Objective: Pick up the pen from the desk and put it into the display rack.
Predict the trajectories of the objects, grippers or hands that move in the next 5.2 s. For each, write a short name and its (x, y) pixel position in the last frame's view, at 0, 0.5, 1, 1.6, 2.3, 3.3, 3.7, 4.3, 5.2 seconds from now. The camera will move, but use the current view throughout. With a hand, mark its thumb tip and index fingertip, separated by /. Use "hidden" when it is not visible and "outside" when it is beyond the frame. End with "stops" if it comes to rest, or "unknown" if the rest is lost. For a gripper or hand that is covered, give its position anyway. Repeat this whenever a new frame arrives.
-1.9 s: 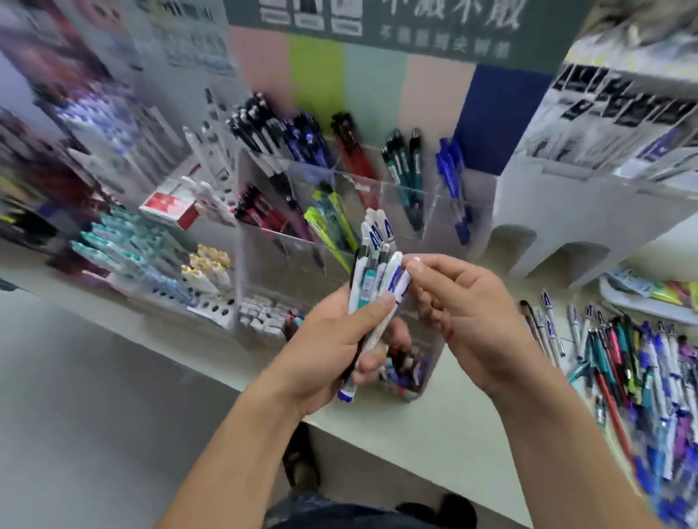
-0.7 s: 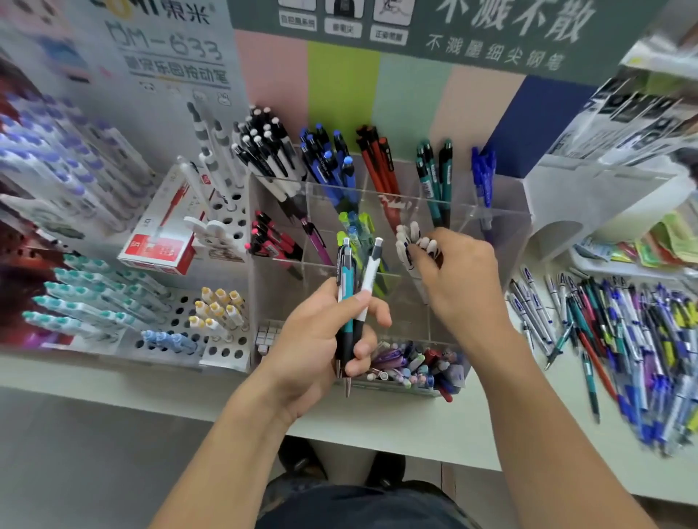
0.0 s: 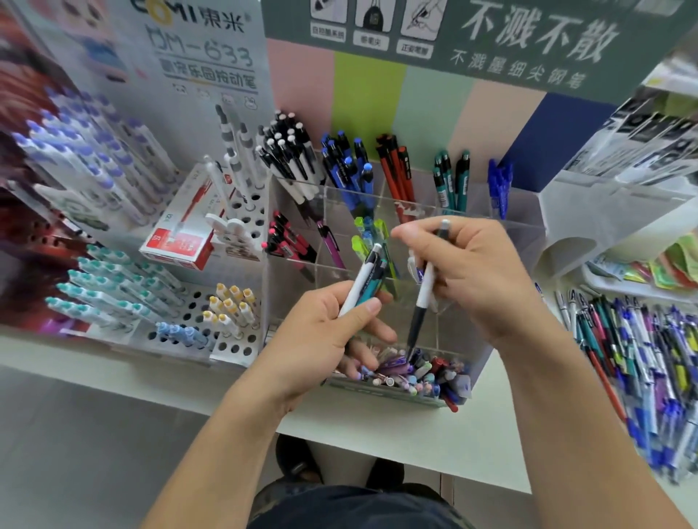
white pen with black grip: (423, 292) (359, 205) (316, 130) hidden hidden hidden hidden hidden hidden
white pen with black grip: (357, 289) (329, 205) (305, 131) hidden hidden hidden hidden hidden hidden
teal pen with black grip: (370, 289) (299, 221) (233, 176) (337, 204) (459, 179) hidden hidden hidden hidden
red pen: (609, 390) (609, 390) (609, 390) (609, 390) (609, 390) (609, 390) (609, 390) (601, 361) (653, 381)
left hand: (377, 300)/(391, 298) (310, 244)/(308, 265) (250, 194)/(259, 177) (332, 226)/(341, 211) (397, 235)/(401, 222) (623, 434)/(548, 397) (623, 384)/(540, 352) (612, 389)/(579, 371) (649, 409)/(658, 412)
right hand: (407, 231)/(396, 239) (352, 167)/(352, 177) (288, 107)/(301, 113) (405, 155)/(403, 175) (455, 177)/(466, 148) (674, 430)/(669, 441) (666, 410)/(665, 425) (671, 410)/(670, 421) outside/(697, 405)

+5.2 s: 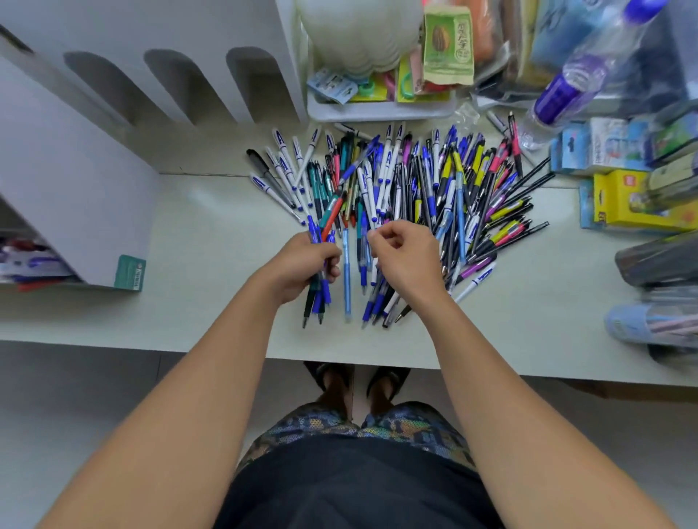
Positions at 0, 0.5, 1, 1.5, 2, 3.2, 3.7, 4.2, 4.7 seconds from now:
red pen: (330, 221) (321, 254) (318, 248) (201, 295) outside outside outside outside outside
clear blue pen: (354, 166) (343, 244) (333, 238) (225, 267) outside outside outside outside hidden
clear blue pen: (320, 260) (326, 265) (292, 209) (205, 302) outside outside outside outside hidden
pair of teal pens: (313, 300) (311, 311) (276, 314) (231, 319) outside outside outside outside outside
left hand: (338, 254)/(336, 256) (355, 257)/(349, 249) (325, 185)/(318, 196) (242, 280)/(237, 274) outside outside outside outside outside
right hand: (371, 229)/(368, 240) (333, 190)/(318, 197) (387, 194)/(360, 186) (210, 254)/(223, 252) outside outside outside outside outside

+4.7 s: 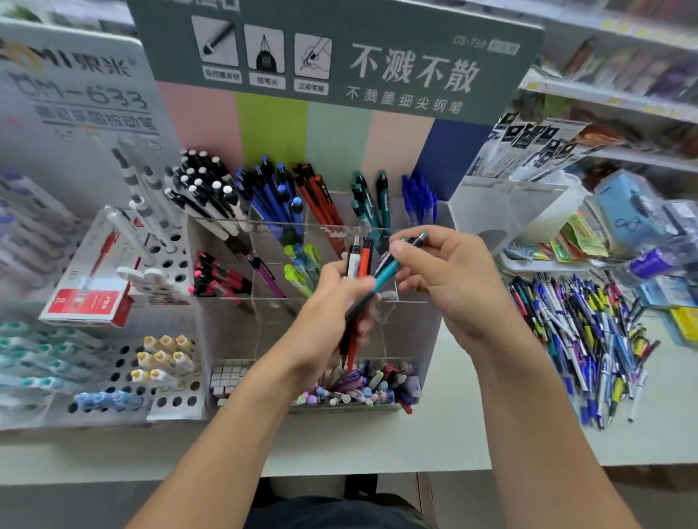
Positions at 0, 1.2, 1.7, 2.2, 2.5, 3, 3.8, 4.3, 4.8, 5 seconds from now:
red pen: (359, 294) (307, 281) (365, 165) (326, 210) hidden hidden hidden hidden hidden hidden
pair of teal pens: (382, 278) (378, 202) hidden hidden hidden hidden hidden hidden hidden hidden
white pen with black grip: (352, 267) (287, 278) (274, 290) (273, 296) (277, 259) (234, 165) (215, 206) hidden hidden hidden
left hand: (375, 276)/(369, 278) (311, 274)/(315, 277) (273, 266)/(305, 270) (281, 281)/(276, 270) (286, 272)/(275, 258) (251, 199)/(158, 143) (203, 204)/(168, 144) (465, 324)/(457, 321) (550, 369)/(506, 352) (538, 357)/(489, 338)
right hand: (394, 248)/(389, 244) (335, 234)/(346, 235) (380, 145)/(385, 127) (318, 191)/(332, 184) (261, 264)/(266, 272) (228, 173)/(231, 165) (211, 190)/(222, 174) (496, 279)/(476, 302) (602, 385)/(601, 396) (606, 381)/(612, 391)

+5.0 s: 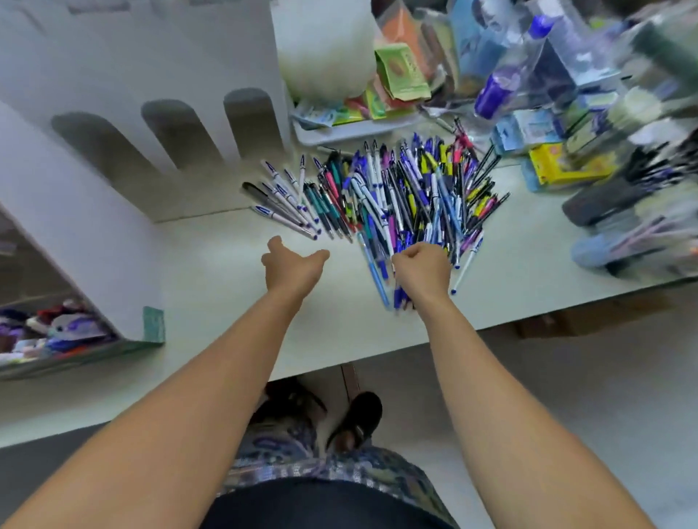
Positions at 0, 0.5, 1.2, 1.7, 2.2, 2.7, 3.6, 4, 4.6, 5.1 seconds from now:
pair of white pens with blue clips: hidden hidden hidden hidden hidden (355, 271) (317, 310) (341, 298) (342, 229) (282, 287)
pair of teal pens: hidden hidden hidden hidden hidden (336, 211) (346, 229) (365, 236) (309, 223) (274, 299)
dark grey pen: hidden hidden hidden hidden hidden hidden hidden hidden (308, 231) (269, 326)
clear blue pen: hidden hidden hidden hidden hidden (354, 184) (349, 237) (366, 241) (306, 224) (275, 321)
gold pen: hidden hidden hidden hidden hidden (352, 198) (326, 210) stops
lime green pen: hidden hidden hidden hidden (345, 197) (345, 202) (321, 222) stops
black capped pen: (265, 199) (265, 199) (267, 197) (265, 183) stops
left hand: (325, 247)/(277, 238) (341, 211)/(293, 214) (344, 228)/(298, 231) (348, 212)/(325, 227) (361, 223)/(333, 222) (354, 240)/(357, 239) (352, 252)/(350, 260) (373, 251)/(370, 254) (310, 198)/(319, 207) (301, 292)/(301, 301)
right hand: (400, 258)/(399, 268) (396, 222)/(392, 228) (349, 222)/(338, 179) (367, 224)/(355, 207) (394, 220)/(384, 216) (381, 215)/(372, 212) (342, 182)/(333, 192) (354, 210)/(349, 216) (402, 193)/(368, 204) (284, 255)/(279, 256)

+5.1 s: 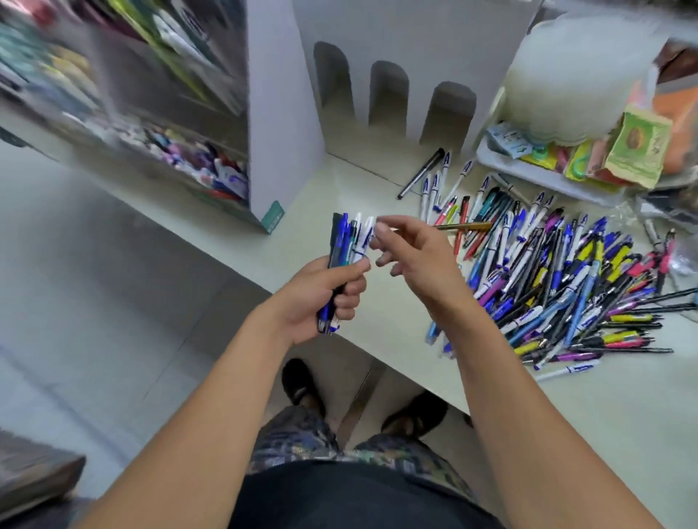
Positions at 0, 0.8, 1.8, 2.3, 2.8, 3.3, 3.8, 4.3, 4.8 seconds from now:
pair of white pens with blue clips: (360, 245) (78, 127) (139, 6) outside outside outside hidden hidden hidden
pair of teal pens: (349, 251) (116, 130) (122, 73) (109, 46) outside outside outside stops
dark grey pen: (332, 267) (105, 131) (118, 79) (94, 64) (94, 24) (121, 41) (95, 12) (154, 18) outside
clear blue pen: (338, 267) (109, 124) (105, 67) (83, 36) (85, 7) (113, 20) (106, 20) (88, 7) outside
left hand: (372, 262)/(367, 269) (117, 130)/(131, 140) (113, 53)/(147, 57) (75, 24)/(92, 44) outside/(85, 4) (111, 12)/(119, 18) (96, 4)/(121, 16) outside outside
right hand: (383, 226)/(379, 225) (94, 95)/(115, 87) (166, 9)/outside (106, 8)/(118, 40) outside outside outside outside outside

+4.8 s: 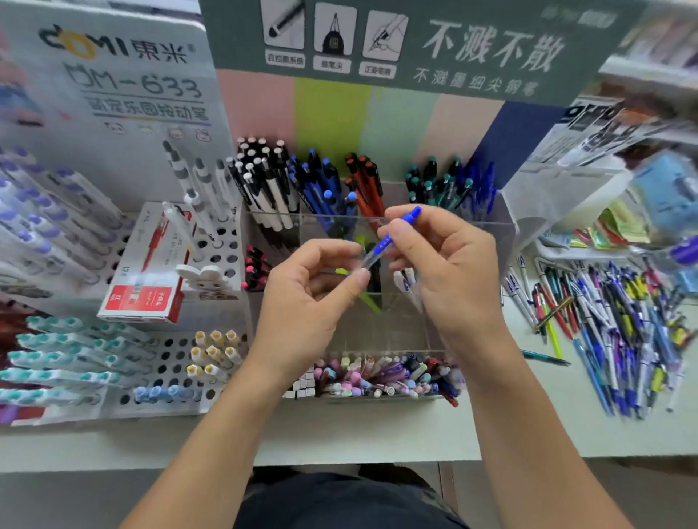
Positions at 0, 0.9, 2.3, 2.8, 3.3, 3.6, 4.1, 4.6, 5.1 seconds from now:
clear blue pen: (382, 245) (476, 188) hidden hidden hidden hidden hidden hidden hidden
bunch of purple, blue and teal pens: hidden hidden hidden (599, 349) (609, 372) (638, 380) (678, 391) (625, 408) (508, 503)
white pen with blue clip: hidden hidden hidden hidden (598, 351) (636, 389) (685, 424) (624, 416) (518, 469)
left hand: (364, 273)/(361, 251) (437, 247)/(447, 185) (594, 358)/(529, 345) (623, 364)/(582, 353) (618, 367)/(618, 372) (652, 362)/(649, 368) (692, 371)/(695, 375) (625, 376)/(630, 379) (533, 475)/(544, 477)
right hand: (391, 226)/(385, 217) (485, 203)/(500, 154) (660, 392)/(648, 397) (645, 368)/(637, 368) (637, 359)/(633, 363) (649, 340)/(648, 347) (663, 320)/(631, 325) outside/(649, 357) (512, 458)/(510, 461)

